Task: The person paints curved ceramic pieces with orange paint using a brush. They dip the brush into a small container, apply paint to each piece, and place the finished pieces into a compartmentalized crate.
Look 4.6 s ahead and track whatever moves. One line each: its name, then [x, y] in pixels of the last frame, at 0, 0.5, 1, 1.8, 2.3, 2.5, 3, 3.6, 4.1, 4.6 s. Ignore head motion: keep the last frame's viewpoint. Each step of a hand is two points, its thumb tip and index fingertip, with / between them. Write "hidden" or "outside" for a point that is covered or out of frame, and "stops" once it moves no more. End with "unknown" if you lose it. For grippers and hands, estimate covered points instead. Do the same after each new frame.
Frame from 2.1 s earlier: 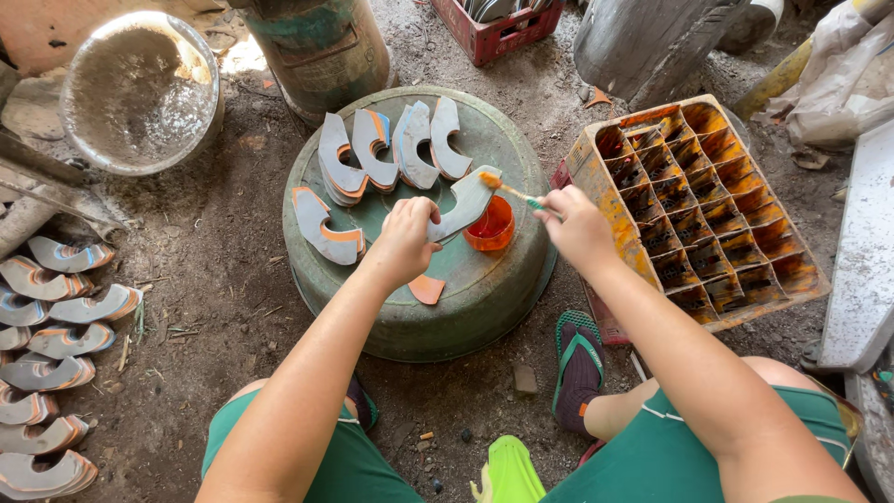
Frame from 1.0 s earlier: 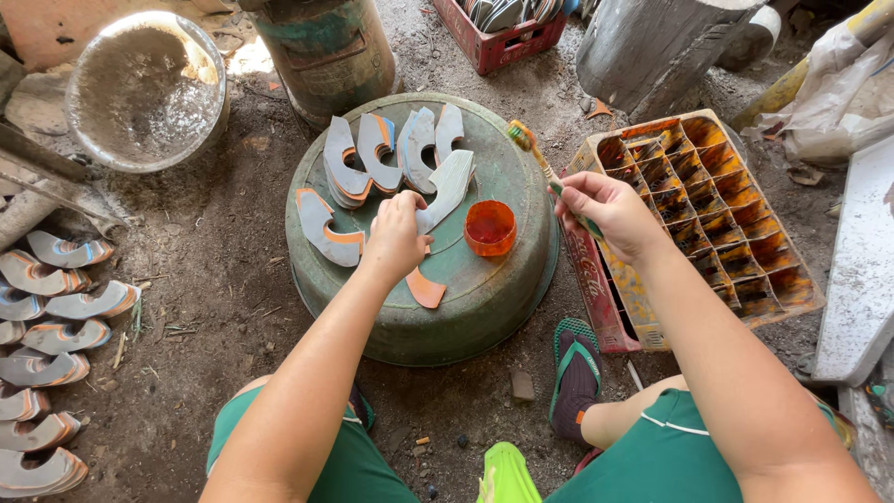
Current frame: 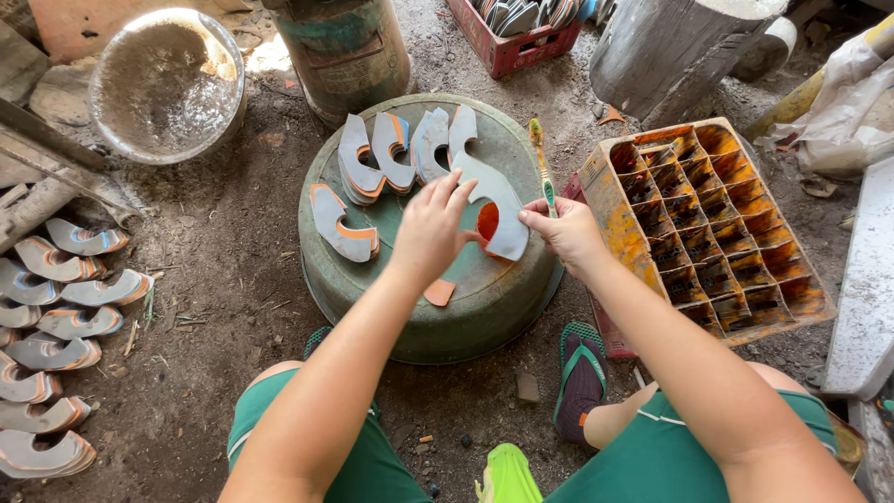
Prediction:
gray curved piece: [501, 200] [508, 249] [468, 213] [451, 200] [450, 196] [449, 193] [461, 193] [458, 186] [493, 191] [489, 194]
green and white toothbrush: [545, 175] [519, 196] [538, 192] [534, 220] [531, 237] [527, 239] [524, 243] [526, 241] [512, 228] [524, 220]
left hand: [479, 240]/[473, 180] [460, 273]/[483, 215] [440, 254]/[431, 216] [454, 243]/[424, 223] [466, 241]/[427, 234] [463, 239]/[427, 227] [465, 235]/[432, 221] [458, 228]/[429, 215] [475, 235]/[457, 208] [474, 237]/[455, 202]
right hand: [524, 214]/[527, 213] [523, 242]/[522, 239] [548, 208]/[553, 208] [558, 241]/[560, 239] [544, 259]/[545, 255] [543, 258]/[550, 250] [539, 257]/[545, 250] [544, 249]/[535, 263] [523, 245]/[533, 247] [522, 237]/[531, 242]

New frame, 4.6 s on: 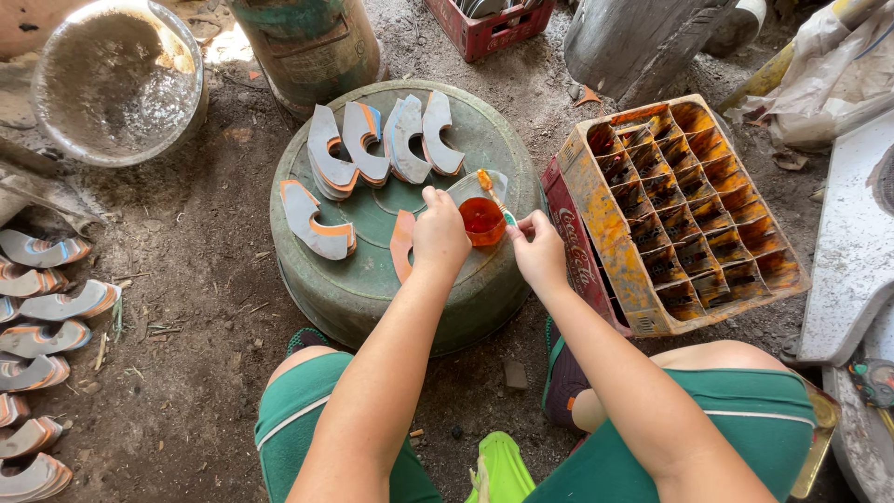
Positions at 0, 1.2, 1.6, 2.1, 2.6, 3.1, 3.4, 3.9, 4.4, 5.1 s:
gray curved piece: [468, 186] [453, 182] [457, 186] [440, 186] [451, 179] [427, 181] [436, 185] [411, 184] [404, 199] [403, 210]
green and white toothbrush: [504, 211] [503, 217] [508, 212] [514, 208] [479, 218] [485, 211] [459, 226] [510, 168] [456, 196] [499, 196]
left hand: [455, 230]/[434, 196] [434, 224]/[417, 196] [441, 228]/[422, 197] [432, 229]/[412, 210] [435, 226]/[417, 199] [423, 223]/[400, 207] [427, 227]/[406, 211] [423, 230]/[386, 217] [415, 236]/[383, 228] [425, 225]/[406, 230]
right hand: [503, 229]/[513, 233] [507, 233]/[518, 236] [510, 230]/[523, 235] [518, 228]/[529, 229] [490, 239]/[499, 239] [500, 231]/[507, 230] [472, 244]/[479, 240] [532, 181]/[536, 180] [479, 208]/[482, 200] [522, 189]/[523, 189]

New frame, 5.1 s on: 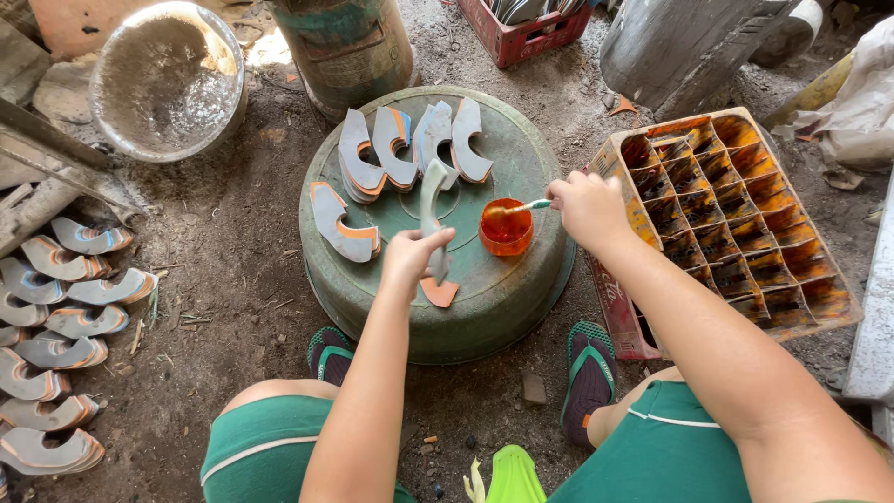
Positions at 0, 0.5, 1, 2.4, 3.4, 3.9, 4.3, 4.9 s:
gray curved piece: [430, 217] [477, 235] [479, 244] [497, 246] [516, 251] [507, 250] [513, 251] [490, 245]
green and white toothbrush: [528, 207] [537, 201] [546, 225] [544, 234] [537, 197] [545, 195] [552, 192] [533, 217]
left hand: [451, 233]/[432, 237] [459, 239]/[490, 244] [459, 252]/[493, 256] [464, 249]/[509, 256] [478, 254]/[520, 262] [468, 250]/[514, 261] [478, 252]/[525, 266] [454, 248]/[503, 256]
right hand: [553, 201]/[554, 202] [565, 197]/[570, 198] [569, 235]/[571, 233] [564, 232]/[564, 224] [555, 203]/[561, 197] [562, 203]/[567, 200] [568, 199]/[574, 196] [552, 221]/[557, 214]

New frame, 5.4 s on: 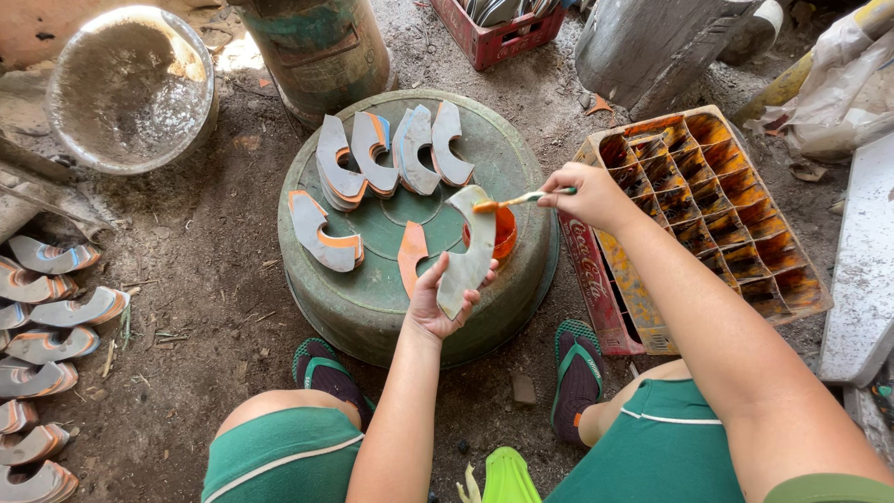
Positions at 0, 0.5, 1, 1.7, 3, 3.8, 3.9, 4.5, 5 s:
gray curved piece: [481, 246] [459, 229] [437, 195] [441, 173] [735, 91] [716, 117] [713, 117] [709, 106] [713, 104]
green and white toothbrush: [522, 200] [523, 192] [507, 216] [518, 205] stops
left hand: [441, 252]/[491, 260] [442, 231]/[467, 244] [427, 242]/[401, 212] [445, 176]/[448, 175] [406, 207]/[351, 138] [371, 239]/[341, 183] [371, 239]/[343, 182] [372, 234]/[346, 179] [376, 234]/[353, 173]
right hand: [537, 208]/[541, 200] [546, 200]/[547, 189] [531, 214]/[530, 217] [504, 196]/[513, 184] [768, 118]/[779, 105] [731, 129]/[735, 123] [729, 128]/[734, 120] [733, 116]/[734, 108] [738, 117]/[734, 91]

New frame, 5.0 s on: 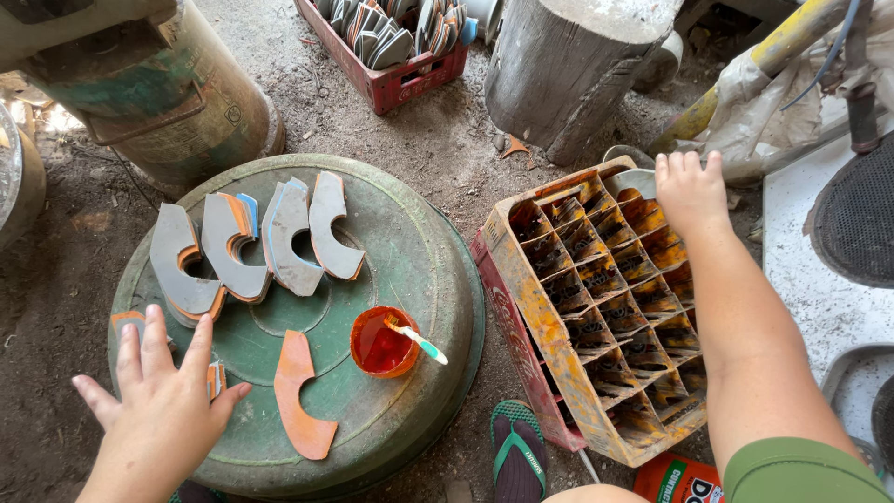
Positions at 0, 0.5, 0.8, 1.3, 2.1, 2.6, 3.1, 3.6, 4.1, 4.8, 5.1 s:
gray curved piece: [645, 180] [640, 179] [673, 322] stops
green and white toothbrush: [418, 340] [418, 340] [418, 340] [448, 330] [440, 364] [428, 362] [425, 382] [408, 382] [417, 350] [419, 374] [418, 374]
orange curved piece: [289, 394] [289, 394] [289, 394] [349, 357] [309, 351] [316, 347] [319, 345] [317, 339] [313, 335] stops
left hand: [247, 391]/[204, 316] [243, 397]/[195, 318] [319, 368]/[297, 332] [354, 382]/[331, 376] [304, 385]/[313, 362] [307, 371]/[319, 354] [310, 373]/[319, 355] [316, 371]/[321, 349] [310, 366]/[314, 345] [305, 365]/[313, 346] [302, 365]/[311, 347]
right hand: [672, 183]/[664, 154] [660, 204]/[660, 139] [599, 194]/[610, 149] [477, 317]/[477, 316] [466, 375]/[469, 363] [464, 377]/[458, 362] [451, 380]/[449, 365] [447, 383]/[442, 365] [456, 364]/[447, 348] [450, 377]/[450, 366] [448, 377]/[445, 373]

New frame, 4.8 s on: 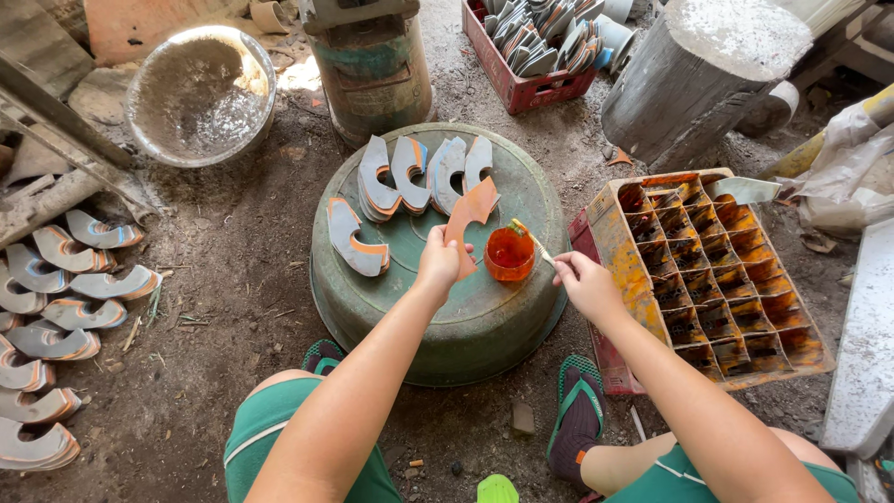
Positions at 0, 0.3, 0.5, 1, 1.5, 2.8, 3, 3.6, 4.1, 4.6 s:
green and white toothbrush: [542, 250] [540, 252] [544, 252] [536, 250] [547, 241] [549, 236] [555, 228] [534, 246] [536, 252] [524, 250]
orange curved piece: [460, 222] [459, 224] [466, 227] [490, 233] [494, 236] [478, 235] [476, 230] [477, 233] [471, 221] [485, 231]
left hand: [454, 240]/[459, 231] [453, 239]/[458, 231] [458, 244]/[462, 237] [478, 253]/[484, 244] [480, 255]/[486, 244] [460, 251]/[467, 244] [459, 249]/[466, 242] [463, 251]/[470, 245] [459, 241]/[463, 233] [475, 246]/[478, 242]
right hand: [559, 265]/[557, 262] [557, 266]/[550, 269] [555, 266]/[560, 260] [550, 263]/[555, 260] [549, 261]/[554, 260] [557, 253]/[563, 251] [564, 245]/[569, 245] [550, 260]/[556, 257] [552, 264]/[542, 272] [538, 265]/[539, 258]

